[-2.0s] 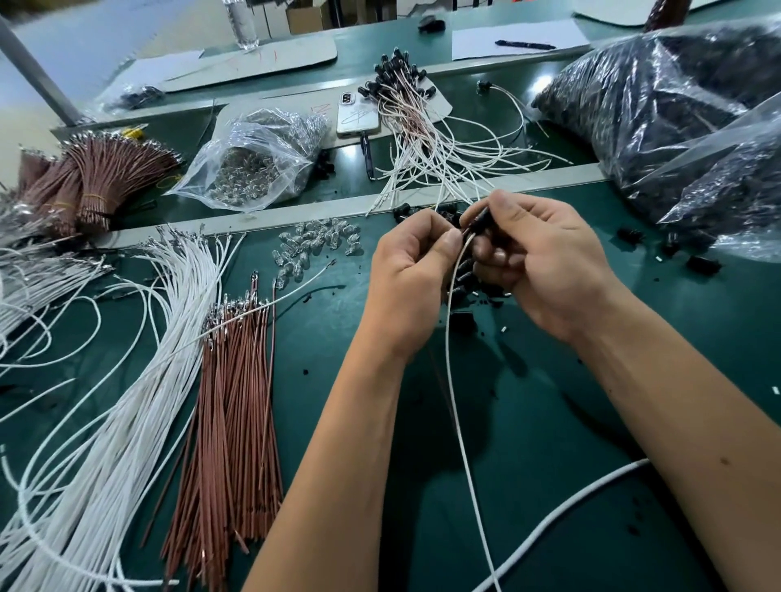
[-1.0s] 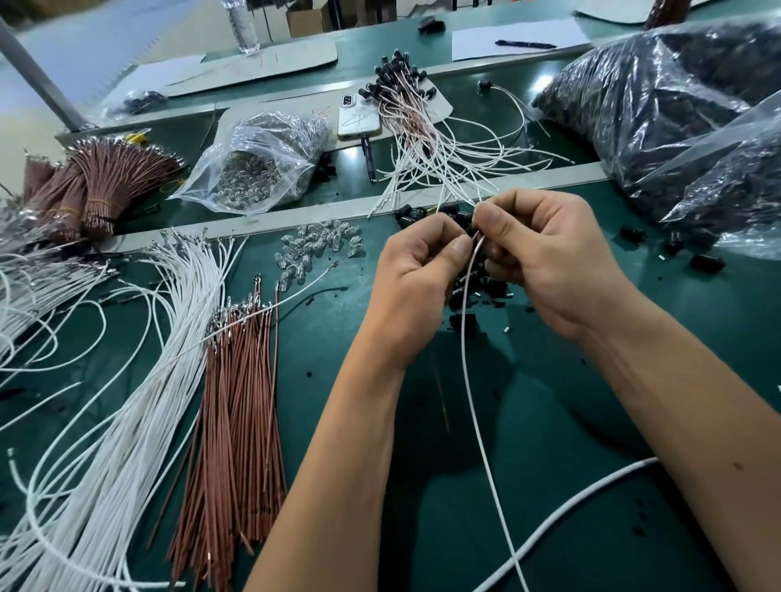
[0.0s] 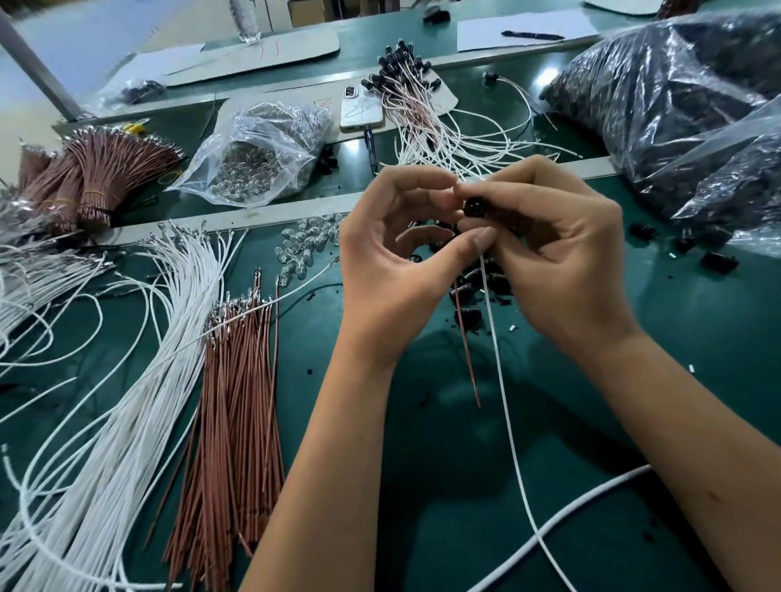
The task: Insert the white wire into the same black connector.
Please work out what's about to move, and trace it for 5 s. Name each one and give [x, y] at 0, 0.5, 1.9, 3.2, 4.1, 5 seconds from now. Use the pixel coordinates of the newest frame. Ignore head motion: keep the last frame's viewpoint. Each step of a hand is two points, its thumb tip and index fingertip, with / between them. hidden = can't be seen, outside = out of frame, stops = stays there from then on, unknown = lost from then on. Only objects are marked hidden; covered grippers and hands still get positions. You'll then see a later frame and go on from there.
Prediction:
black connector: [475, 207] [466, 221] [456, 229] [464, 219] hidden [425, 232]
long white wire: [505, 403] [506, 405] [518, 427] [528, 426] [563, 426] [571, 425]
short brown wire: [461, 323] [462, 329] [463, 337] [465, 331] [483, 341] hidden
left hand: [485, 240]/[449, 197] [480, 240]/[449, 210] [470, 245]/[460, 217] [481, 245]/[458, 194] [453, 226]/[440, 248] [426, 217]/[435, 237]
right hand: [472, 216]/[464, 180] [475, 228]/[482, 204] [476, 224]/[470, 232] [487, 213]/[474, 223] [449, 244]/[446, 275] [455, 243]/[472, 279]

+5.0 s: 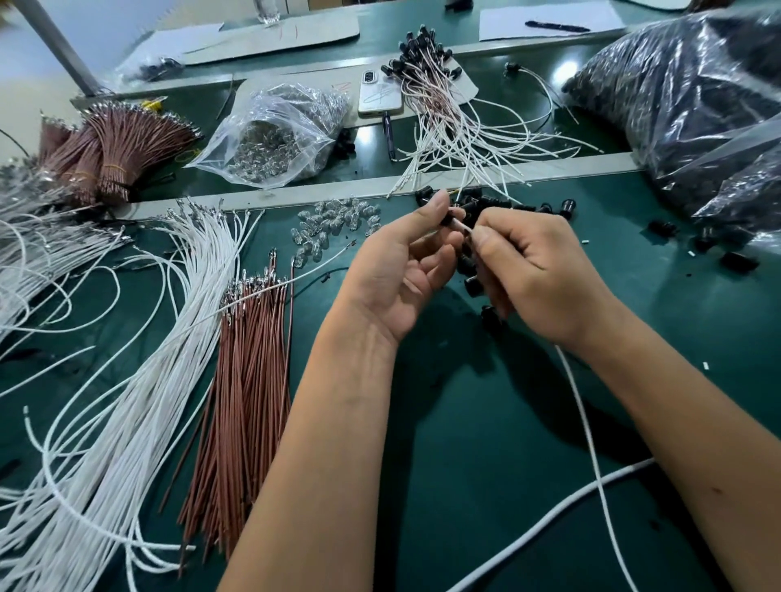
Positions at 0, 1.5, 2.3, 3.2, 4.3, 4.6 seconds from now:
black connector: [445, 219] [455, 204] [450, 213] [424, 204] [421, 218] [440, 225]
long white wire: [583, 415] [571, 409] [568, 407] [565, 394] [440, 419] [420, 416]
short brown wire: hidden [500, 301] [500, 315] [466, 300] [404, 342] [410, 331]
left hand: [447, 203]/[456, 224] [455, 187]/[455, 201] [449, 200]/[446, 215] [428, 203]/[416, 209] [432, 242]/[419, 219] [456, 250]/[451, 221]
right hand: [476, 230]/[490, 267] [477, 214]/[486, 252] [458, 232]/[464, 261] [435, 225]/[442, 262] [449, 198]/[445, 189] [465, 211]/[470, 197]

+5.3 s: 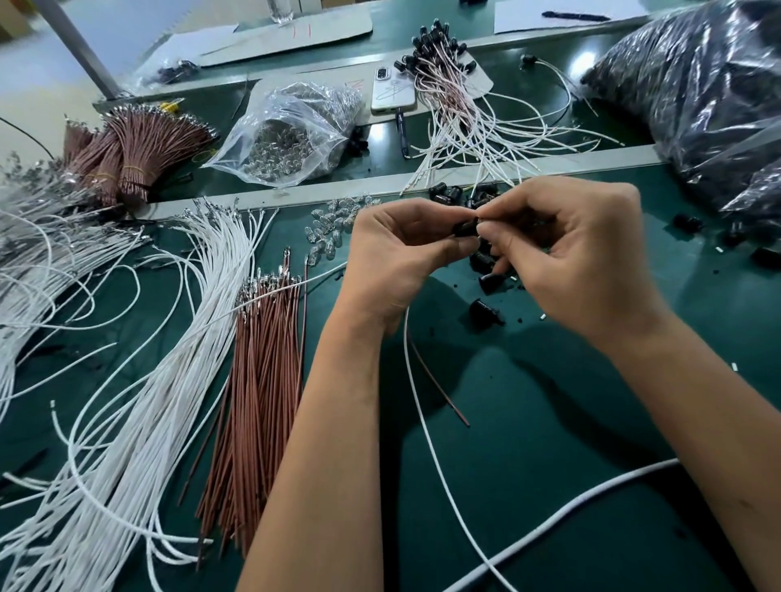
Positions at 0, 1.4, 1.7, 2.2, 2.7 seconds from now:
black connector: [465, 228] [483, 234] [483, 237] [479, 229] hidden
long white wire: [423, 425] [415, 428] [417, 427] [420, 426] [511, 300]
short brown wire: [411, 343] [407, 363] [410, 372] [414, 371] hidden
left hand: [471, 255]/[468, 225] [482, 257]/[475, 237] [484, 256]/[479, 241] [486, 250]/[481, 233] [488, 48]/[469, 75]
right hand: [484, 223]/[482, 217] [496, 219]/[503, 237] [493, 224]/[501, 238] [493, 219]/[501, 240] [464, 141]/[469, 149]

